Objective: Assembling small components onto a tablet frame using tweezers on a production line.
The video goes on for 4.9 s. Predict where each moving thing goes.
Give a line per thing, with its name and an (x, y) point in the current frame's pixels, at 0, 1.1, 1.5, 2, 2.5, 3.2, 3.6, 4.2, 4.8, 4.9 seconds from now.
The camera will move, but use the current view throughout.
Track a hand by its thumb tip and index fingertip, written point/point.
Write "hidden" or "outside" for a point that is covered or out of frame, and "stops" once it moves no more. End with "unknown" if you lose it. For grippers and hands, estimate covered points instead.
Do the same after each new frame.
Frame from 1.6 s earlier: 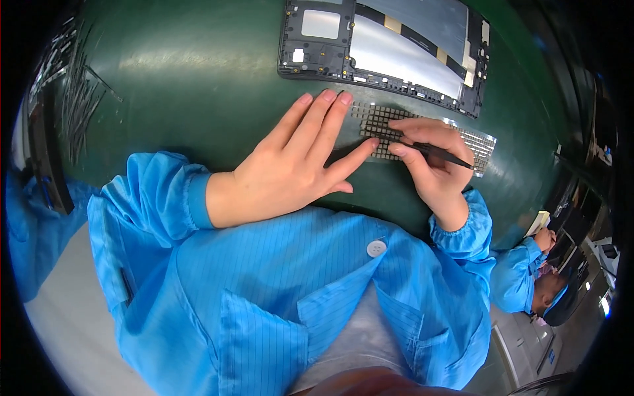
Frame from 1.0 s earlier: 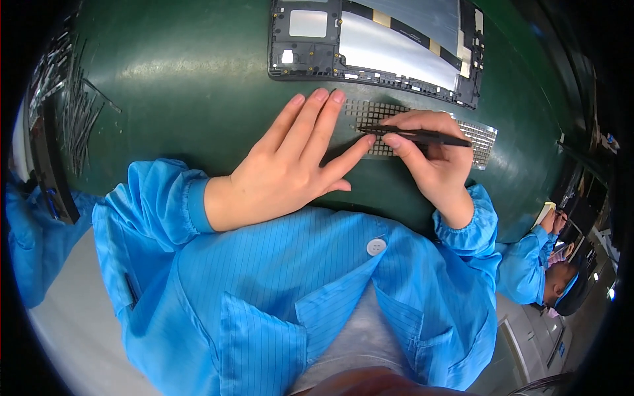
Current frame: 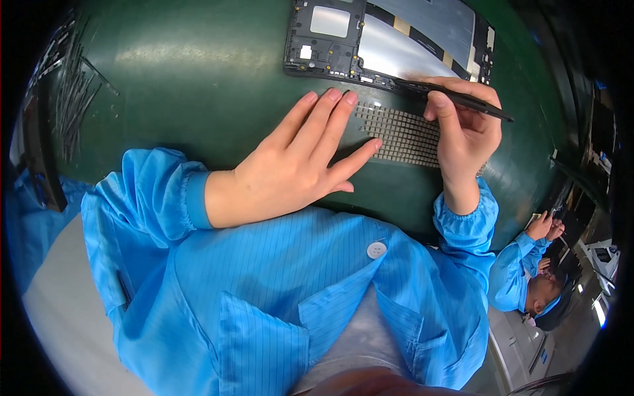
black tweezers: (454, 97) (422, 148) (481, 120) (489, 117) (441, 148) (446, 153) (497, 120) (496, 132) (430, 146) (427, 147)
right hand: (432, 96)/(449, 79) (395, 149)/(409, 137) (474, 118)/(489, 108) (477, 112)/(490, 103) (414, 151)/(431, 134) (418, 148)/(435, 138) (488, 118)/(497, 109) (483, 127)/(498, 122) (407, 153)/(420, 134) (404, 153)/(416, 138)

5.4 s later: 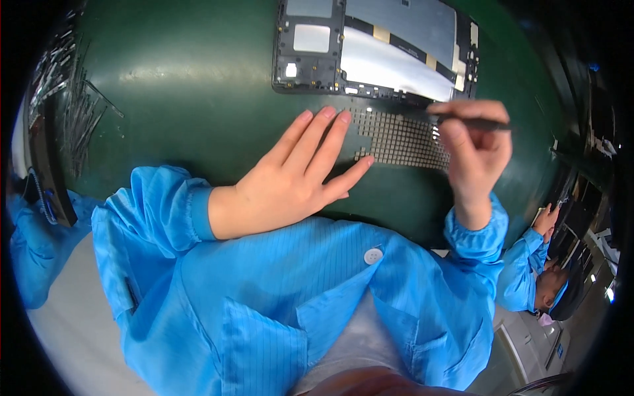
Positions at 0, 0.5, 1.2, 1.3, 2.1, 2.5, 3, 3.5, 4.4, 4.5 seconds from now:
black tweezers: (466, 122) outside (488, 2) (498, 21) (471, 146) (471, 145) hidden hidden (479, 143) (482, 145)
black tablet frame with silver panel: (378, 46) (378, 46) (378, 46) (378, 46) outside hidden hidden hidden hidden hidden
left hand: (332, 191)/(369, 157) (342, 194)/(369, 160) (350, 180)/(374, 142) (351, 171)/(374, 134) outside outside unknown
right hand: (441, 121)/(456, 105) outside outside (472, 11)/(478, 5) (456, 151)/(463, 142) (457, 147)/(463, 138) (461, 145)/(465, 137) (461, 147)/(467, 138) (472, 145)/(477, 137) (476, 143)/(480, 135)

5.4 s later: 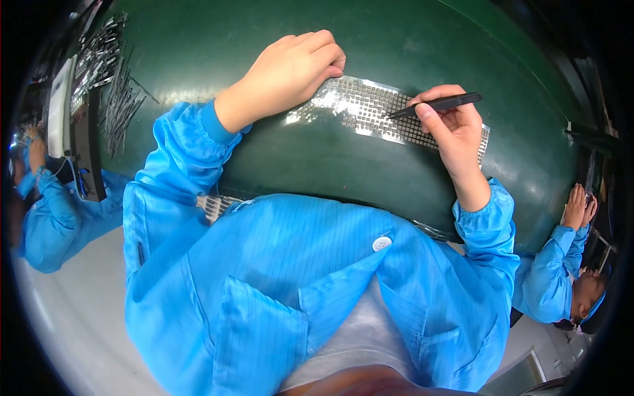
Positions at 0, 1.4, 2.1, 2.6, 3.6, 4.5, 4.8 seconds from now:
black tweezers: (436, 104) (582, 127) (566, 123) (488, 17) (499, 14) (400, 105) (400, 109)
black tablet frame with silver panel: hidden (551, 154) (501, 98) (382, 29) (374, 24) (360, 27) (360, 27)
clear sheet of small square pads: (381, 112) (447, 129) (430, 162) (382, 114) (380, 104) (380, 92) (379, 93)
right hand: (417, 110)/(423, 97) (569, 108)/(568, 108) (562, 106)/(558, 107) (470, 5)/(468, 9) outside (383, 115)/(394, 95) (381, 118)/(392, 101)

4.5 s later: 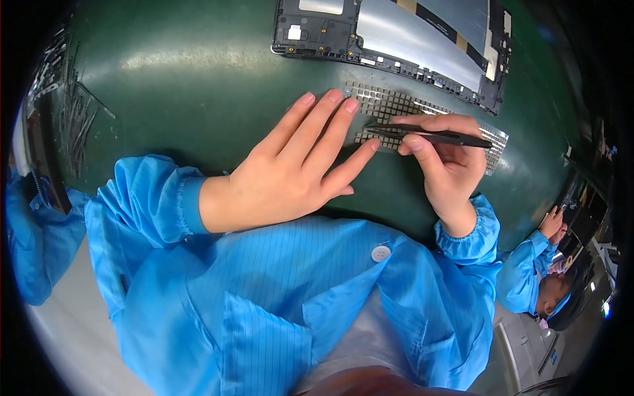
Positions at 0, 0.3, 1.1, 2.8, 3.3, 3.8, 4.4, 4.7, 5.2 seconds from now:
black tweezers: (431, 136) (429, 138) (460, 78) (447, 105) (449, 108) (448, 104) (454, 109) (425, 130) (422, 147)
clear sheet of small square pads: (416, 124) (414, 126) hidden (400, 117) (403, 118) (407, 118) (404, 119) (413, 120) (414, 120)
right hand: (408, 142)/(425, 120) (404, 143)/(420, 125) (441, 77)/(465, 62) (421, 100)/(449, 91) (421, 100)/(449, 92) (415, 98)/(439, 88) (423, 112)/(445, 89) (400, 134)/(407, 115) (394, 146)/(403, 130)

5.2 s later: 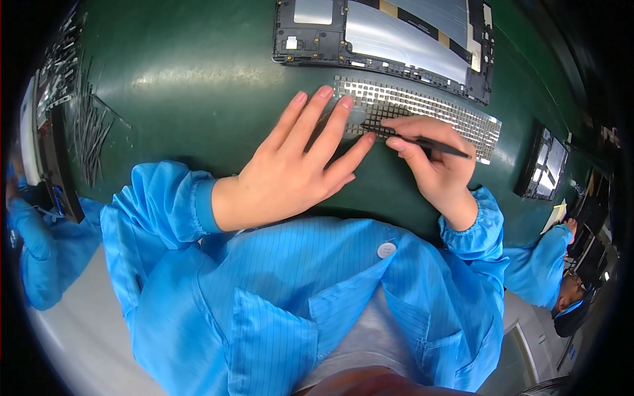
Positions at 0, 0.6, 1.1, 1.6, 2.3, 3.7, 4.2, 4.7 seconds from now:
black tweezers: (418, 141) (453, 71) (453, 99) (419, 128) (503, 97) (411, 121) (519, 99) (512, 98)
right hand: (392, 143)/(398, 127) (434, 72)/(446, 53) (428, 97)/(443, 78) (397, 137)/(404, 117) (494, 94)/(500, 83) (384, 128)/(388, 112) (514, 99)/(519, 88) (501, 96)/(504, 84)

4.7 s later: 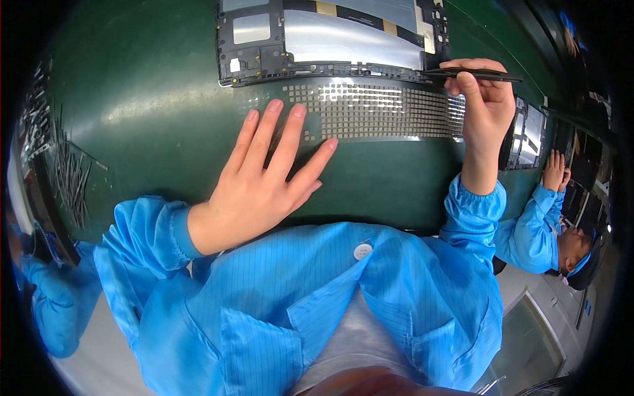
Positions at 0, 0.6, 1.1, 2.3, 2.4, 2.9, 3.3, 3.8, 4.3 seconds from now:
black tweezers: (474, 74) (449, 113) (368, 124) outside outside outside (563, 64) (538, 138) (467, 15)
black tablet frame with silver panel: (333, 28) (333, 28) (333, 28) (333, 28) (333, 28) (333, 28) (333, 28) outside outside
black tablet frame with silver panel: (526, 136) (526, 136) (526, 136) (526, 136) (526, 136) (526, 136) (526, 136) (510, 119) (384, 4)
clear sheet of small square pads: (368, 111) (367, 111) (366, 106) (374, 121) (374, 124) (376, 128) (342, 126) stops
right hand: (462, 74)/(463, 61) (407, 117)/(418, 96) (345, 135)/(348, 115) outside outside outside (556, 56)/(556, 50) (534, 127)/(541, 133) (445, 13)/(471, 2)

